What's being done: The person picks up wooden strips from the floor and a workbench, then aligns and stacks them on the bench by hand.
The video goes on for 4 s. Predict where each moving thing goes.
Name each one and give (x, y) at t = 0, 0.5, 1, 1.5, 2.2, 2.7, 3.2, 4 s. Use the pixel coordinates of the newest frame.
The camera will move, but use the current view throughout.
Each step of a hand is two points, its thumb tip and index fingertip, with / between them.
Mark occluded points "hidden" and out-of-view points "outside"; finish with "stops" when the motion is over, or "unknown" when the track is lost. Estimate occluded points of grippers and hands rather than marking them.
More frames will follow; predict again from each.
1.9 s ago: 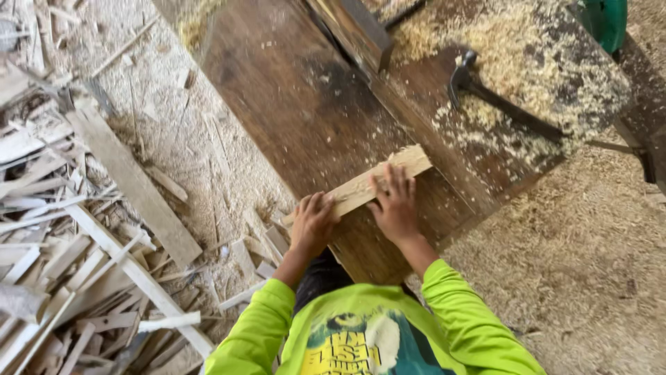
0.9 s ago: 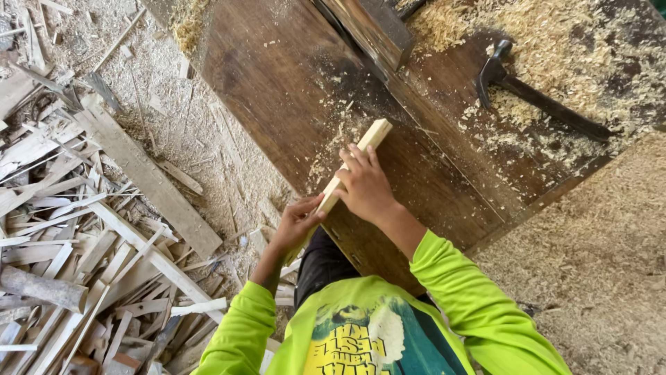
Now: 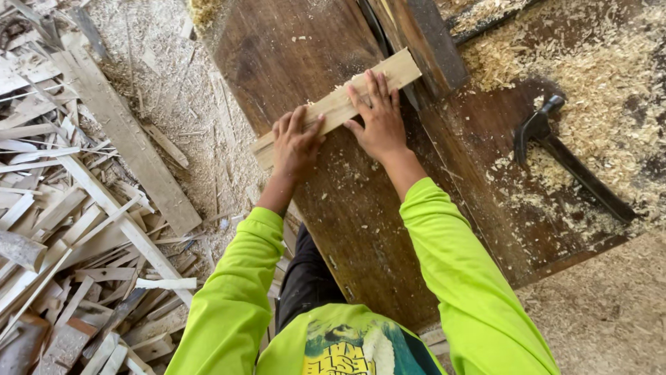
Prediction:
short wide wooden slat: (336, 108) (325, 92) (315, 70) (302, 51) (238, 52) (297, 110) (283, 134) (331, 105)
small wooden offcut: hidden hidden hidden hidden (394, 85) (412, 101) hidden hidden
left hand: (322, 139)/(322, 118) (311, 122)/(312, 100) (298, 100)/(301, 78) (291, 79)/(290, 57) (264, 97)/(241, 72) (311, 157)/(301, 122) (305, 159)/(296, 113) (329, 127)/(318, 99)
right hand: (344, 123)/(349, 86) (335, 105)/(341, 68) (323, 84)/(329, 45) (314, 65)/(319, 26) (288, 70)/(299, 49) (417, 101)/(420, 99) (320, 158)/(326, 122) (352, 113)/(344, 78)

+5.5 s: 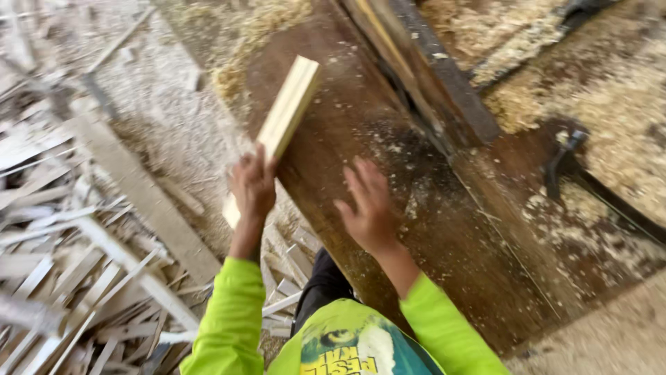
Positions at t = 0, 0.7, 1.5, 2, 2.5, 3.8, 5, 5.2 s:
short wide wooden slat: (272, 141) (358, 364) outside outside outside hidden hidden hidden
left hand: (272, 162)/(260, 149) outside outside outside outside (349, 345)/(340, 340) (364, 284)/(357, 284) (364, 283)/(356, 280)
right hand: (339, 201)/(348, 173) (424, 298)/(429, 276) unknown

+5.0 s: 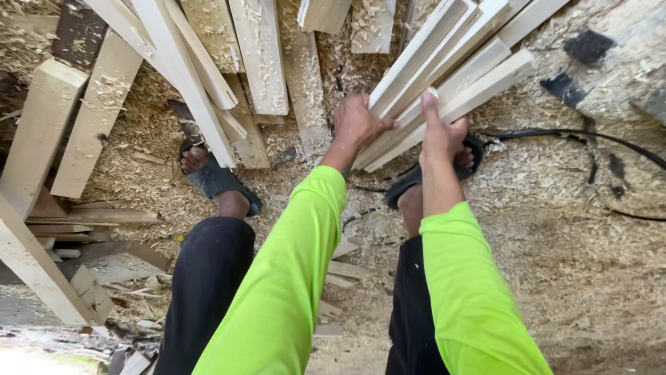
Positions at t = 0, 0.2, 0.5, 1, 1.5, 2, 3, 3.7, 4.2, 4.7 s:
bundle of narrow wooden strips: (437, 83) (429, 86) (430, 88) (398, 162) outside hidden hidden hidden hidden hidden
left hand: (399, 130)/(376, 109) (406, 130)/(382, 102) (412, 131)/(390, 93) (381, 203)/(376, 172) unknown
right hand: (430, 99)/(448, 96) (433, 87)/(443, 80) (425, 90)/(433, 80) (396, 170)/(390, 161) unknown

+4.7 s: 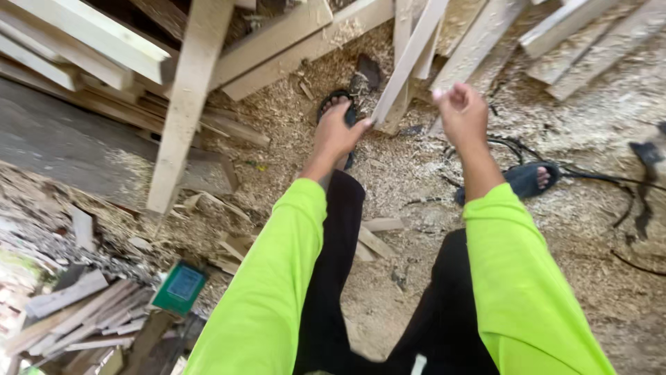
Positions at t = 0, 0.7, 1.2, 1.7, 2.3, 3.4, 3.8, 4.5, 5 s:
bundle of wooden strips and wider boards: (437, 52) (426, 42) (408, 57) (409, 57) (424, 71) (453, 190) (551, 340) hidden outside
left hand: (372, 122)/(352, 103) (421, 45)/(384, 17) (403, 77)/(396, 69) (408, 89)/(394, 82) (408, 88)/(394, 66) (441, 242)/(435, 222) outside unknown
right hand: (441, 92)/(456, 85) (479, 79)/(488, 77) (497, 18)/(495, 19) (461, 93)/(474, 88) (455, 77)/(454, 70) (452, 241)/(453, 218) outside outside unknown

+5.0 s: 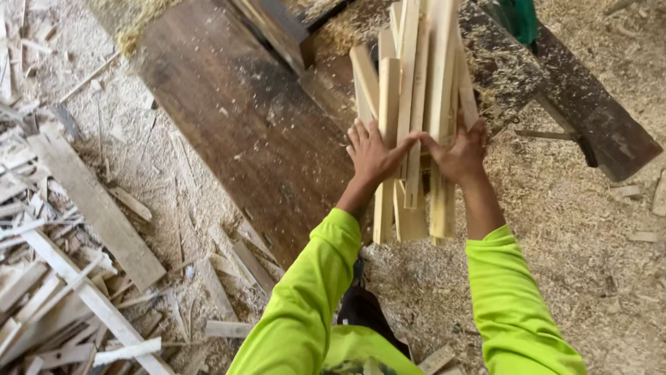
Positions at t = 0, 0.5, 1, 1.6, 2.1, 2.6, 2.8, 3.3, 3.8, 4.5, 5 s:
bundle of wooden strips and wider boards: (418, 125) (422, 113) (428, 123) (436, 121) stops
narrow slotted wooden strip: (387, 148) (377, 127) (312, 132) (254, 177) (246, 169) (218, 151) (220, 135) (230, 79) (220, 68) (215, 60) (207, 55)
narrow slotted wooden strip: hidden (364, 80) (355, 115) stops
left hand: (417, 137)/(367, 116) (382, 105)/(374, 99) (311, 107)/(319, 114) (272, 168)/(264, 160) (252, 169)/(254, 148) (226, 144)/(234, 148) (232, 130)/(229, 133) (199, 98)/(190, 82) (197, 91)/(185, 79) (192, 83)/(181, 72) (184, 74)/(173, 63)
right hand: (428, 139)/(446, 126) (427, 102)/(459, 83) (436, 109)/(472, 94) (440, 124)/(474, 109) (426, 160)/(458, 150) (250, 139)/(260, 133) (237, 109)/(247, 123) (255, 62)/(255, 79) (243, 49)/(242, 71) (235, 39)/(234, 61) (231, 34)/(231, 56)

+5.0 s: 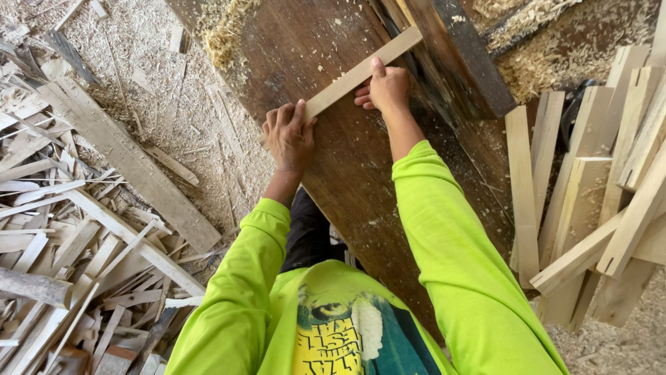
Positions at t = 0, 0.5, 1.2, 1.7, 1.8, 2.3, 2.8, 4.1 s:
narrow slotted wooden strip: (342, 86) (315, 65) (357, 142) (357, 111) (356, 108) (345, 94) (341, 88) (403, 241)
narrow slotted wooden strip: (522, 196) (522, 196) (522, 196) (522, 196) (522, 196) (522, 196) (522, 196) (446, 216)
left hand: (314, 117)/(301, 101) (304, 124)/(286, 108) (336, 169)/(337, 152) (341, 136)/(341, 119) (339, 134)/(340, 116) (329, 117)/(328, 98) (326, 111)/(324, 93) (388, 244)/(384, 217)
right hand: (376, 56)/(365, 79) (299, 76)/(321, 73) (394, 126)/(387, 146) (390, 84)/(380, 102) (389, 82)/(379, 99) (379, 64)/(370, 82) (375, 58)/(366, 79) (440, 236)/(434, 230)

